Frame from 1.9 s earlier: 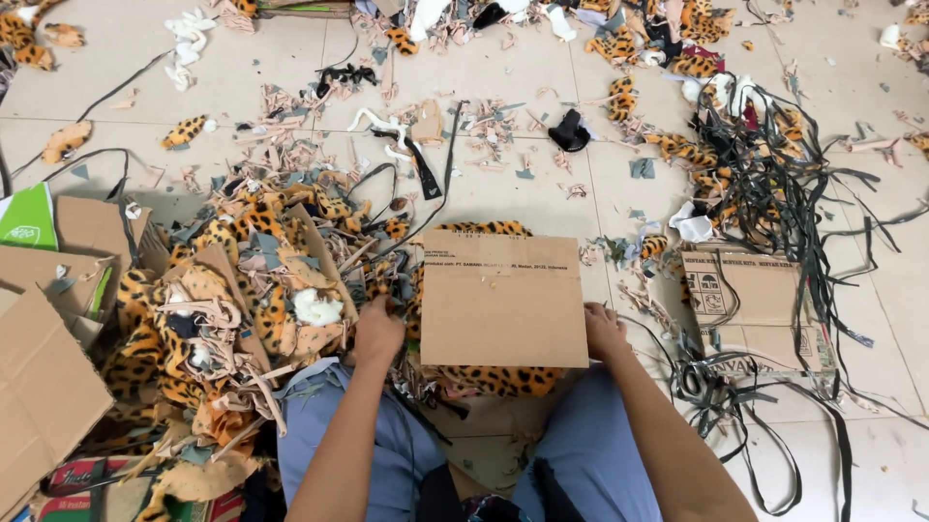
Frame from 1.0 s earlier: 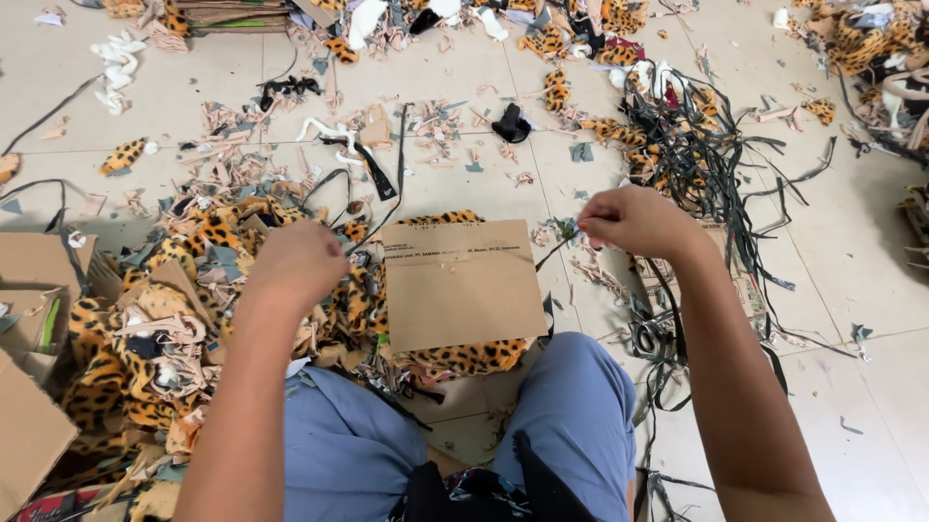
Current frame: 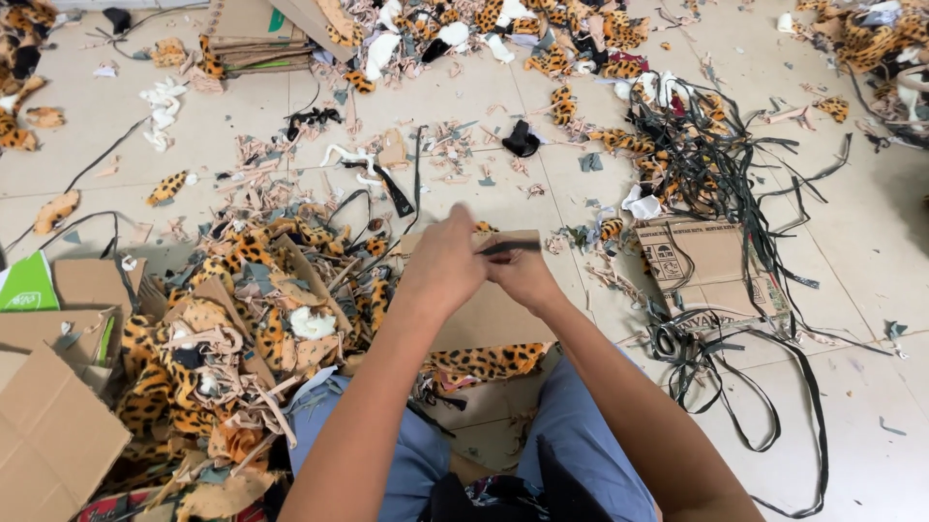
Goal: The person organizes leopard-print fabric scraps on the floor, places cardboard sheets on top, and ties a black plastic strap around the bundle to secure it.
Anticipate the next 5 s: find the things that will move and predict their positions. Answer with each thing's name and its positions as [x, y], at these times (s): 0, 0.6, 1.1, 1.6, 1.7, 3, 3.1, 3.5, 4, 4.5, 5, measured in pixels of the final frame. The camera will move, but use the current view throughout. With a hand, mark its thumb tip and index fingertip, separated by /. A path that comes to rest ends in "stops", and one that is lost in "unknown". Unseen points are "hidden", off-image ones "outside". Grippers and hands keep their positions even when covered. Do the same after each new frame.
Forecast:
black plastic strap: [501, 248] [494, 248] [482, 270] [481, 287] [482, 284] [500, 277] [496, 279] [495, 281] [501, 287] [489, 276] [474, 283]
left hand: [487, 267]/[476, 241] [444, 309]/[475, 291] [401, 287]/[419, 300] [366, 305]/[381, 308] [386, 298]/[390, 302] [474, 287]/[467, 277] [462, 281]/[464, 281] [442, 264]/[450, 273] [480, 300]/[475, 279] [471, 287]/[474, 283] [469, 292]/[462, 287]
right hand: [471, 269]/[471, 256] [467, 268]/[477, 268] [504, 253]/[510, 250] [533, 272]/[540, 275] [530, 269]/[536, 274] [527, 268]/[529, 270] [528, 269]/[528, 272] [541, 274]/[550, 277] [535, 289]/[544, 272] [523, 245]/[516, 254] [481, 249]/[489, 259]

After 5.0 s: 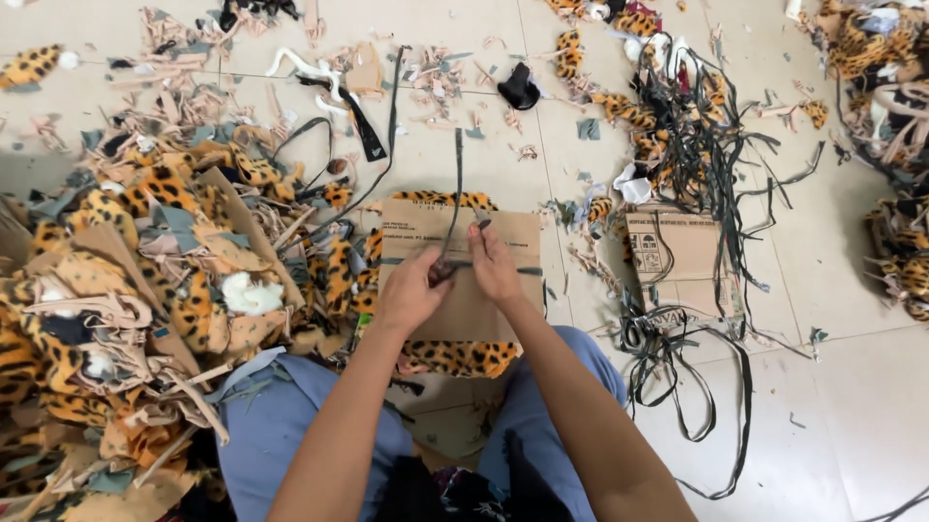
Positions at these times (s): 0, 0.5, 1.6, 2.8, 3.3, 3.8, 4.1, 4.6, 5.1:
black plastic strap: [456, 264] [462, 235] [489, 265] [454, 254] [457, 249] [491, 271] [479, 262] [477, 269] [471, 272]
left hand: [453, 279]/[444, 271] [449, 243]/[452, 247] [460, 273]/[467, 269] [439, 230]/[442, 226] [460, 267]/[451, 258] [473, 280]/[477, 274] [475, 280]/[482, 273] [472, 273]/[473, 268] [468, 284]/[467, 276]
right hand: [468, 225]/[471, 232] [481, 230]/[474, 244] [517, 269]/[524, 252] [465, 265]/[460, 254] [466, 255]/[458, 247] [518, 237]/[513, 242] [469, 244]/[465, 237] [479, 283]/[477, 279] [477, 278]/[469, 272]

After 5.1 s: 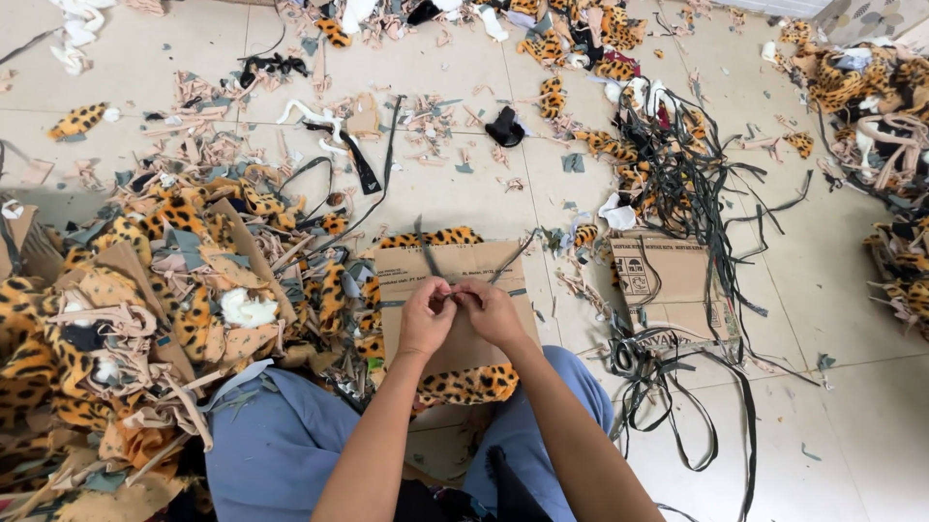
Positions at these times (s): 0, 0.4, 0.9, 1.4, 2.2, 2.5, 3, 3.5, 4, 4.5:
cardboard-topped leopard fabric bundle: [456, 315] [456, 315] [456, 315] [456, 315] [456, 315] [456, 315] [455, 309] [452, 299] [461, 294] [464, 295]
left hand: [450, 302]/[448, 293] [441, 299]/[448, 297] [451, 306]/[449, 301] [449, 312]/[446, 312] [441, 321]/[435, 333] [438, 324]/[433, 336] [424, 313]/[370, 325] [414, 310]/[370, 310] [405, 331]/[375, 305] [357, 315]/[337, 293]
right hand: [458, 296]/[450, 290] [456, 295]/[454, 299] [448, 304]/[446, 300] [460, 304]/[458, 301] [467, 286]/[471, 287] [468, 283]/[471, 285] [487, 283]/[539, 281] [468, 285]/[526, 271] [422, 292]/[444, 258] [422, 294]/[445, 261]

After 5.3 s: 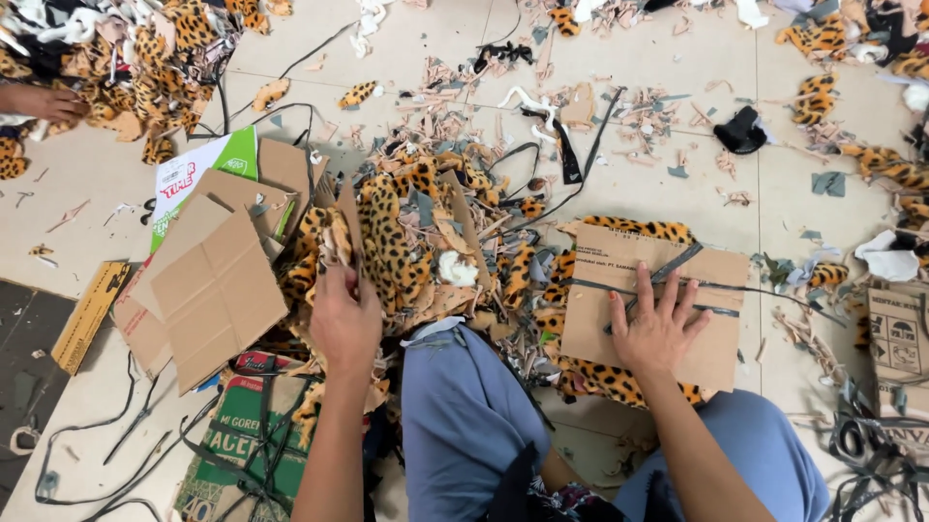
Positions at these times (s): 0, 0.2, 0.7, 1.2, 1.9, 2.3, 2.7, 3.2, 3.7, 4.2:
plain cardboard sheet: [351, 246] [311, 215] [395, 282] [197, 284] [128, 324] stops
bunch of leopard-print and mixed fabric scraps: [386, 254] [386, 254] [386, 254] [386, 254] [394, 243] [388, 251] [394, 257] [377, 284] [392, 290] [382, 294]
left hand: [361, 284]/[354, 284] [322, 250]/[306, 257] [376, 330]/[323, 319] [186, 350]/[192, 354] [393, 295]/[375, 280] [441, 248]/[358, 258] [419, 281]/[364, 263] [355, 274]/[364, 284] [355, 294]/[329, 295] [302, 283]/[283, 262]
right hand: [612, 295]/[642, 267] [612, 296]/[644, 268] [479, 284]/[507, 236] [421, 293]/[429, 269] [429, 286]/[458, 256] [426, 308]/[437, 267] [426, 322]/[442, 277] [444, 307]/[449, 279] [439, 318]/[446, 293] [438, 313]/[455, 278]

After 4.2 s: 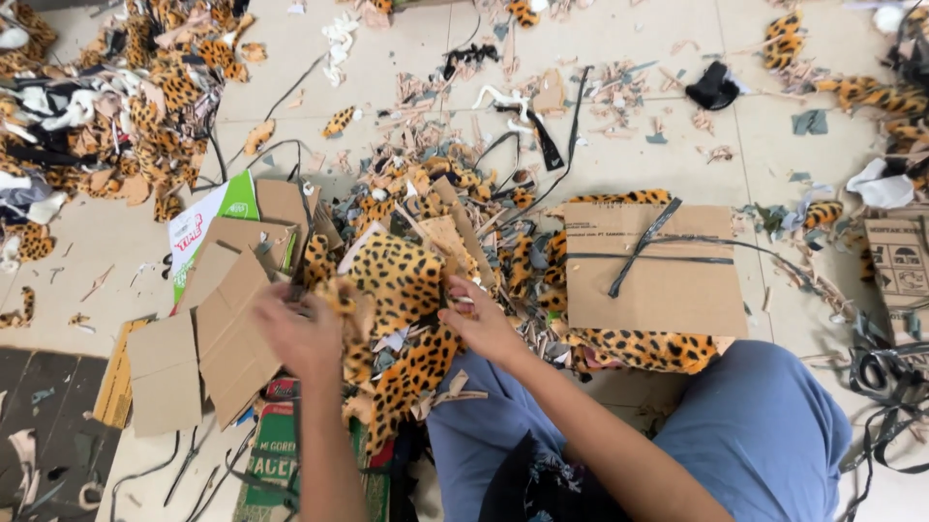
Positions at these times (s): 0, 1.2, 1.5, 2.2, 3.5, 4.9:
cardboard-topped leopard fabric bundle: [653, 276] [653, 276] [653, 276] [639, 278] [671, 253] [647, 265]
black plastic strap: hidden hidden hidden hidden [682, 132] [598, 290]
bunch of leopard-print and mixed fabric scraps: [385, 304] [362, 282] [374, 304] stops
left hand: [309, 307]/[289, 290] [370, 273]/[348, 263] [544, 282]/[539, 276] [535, 254]/[528, 254] [572, 130]/[579, 144] [588, 307]/[568, 340]
right hand: [439, 313]/[451, 278] [674, 278]/[704, 244] [693, 246]/[750, 217] [711, 263]/[727, 269] outside [699, 269]/[741, 240]

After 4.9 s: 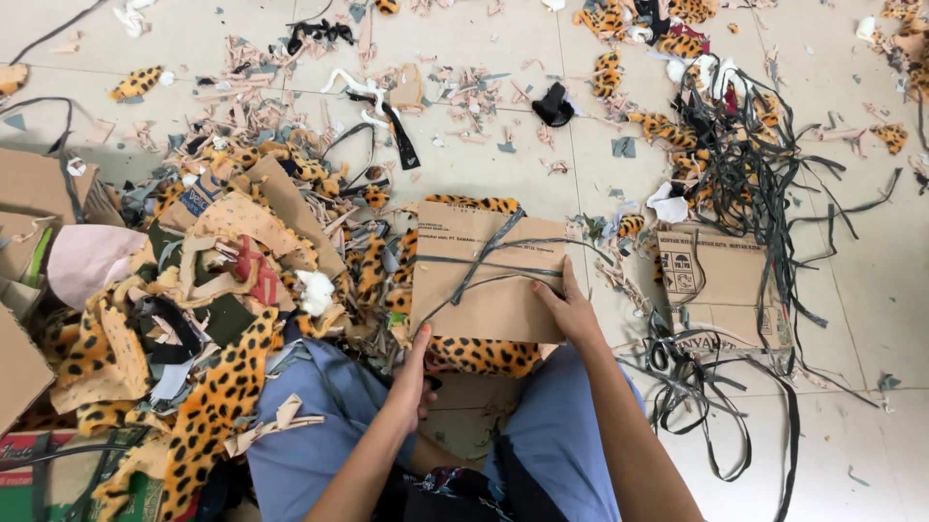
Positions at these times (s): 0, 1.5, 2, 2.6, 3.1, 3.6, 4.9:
cardboard-topped leopard fabric bundle: [489, 278] [475, 318] [479, 321] [479, 321] [479, 321] [467, 342] [472, 317]
black plastic strap: [443, 304] [459, 285] [511, 264] [482, 229] [559, 326] hidden [575, 308]
left hand: [430, 324]/[414, 356] [417, 312]/[374, 307] [465, 285]/[467, 272] [415, 223]/[415, 227] [404, 230]/[402, 238] [390, 279]/[381, 285] [344, 327]/[339, 345]
right hand: [532, 283]/[568, 255] [519, 317]/[563, 289] [580, 279]/[577, 282] [541, 245]/[541, 245] [533, 270]/[528, 286] [516, 283]/[518, 294] [596, 305]/[593, 305]

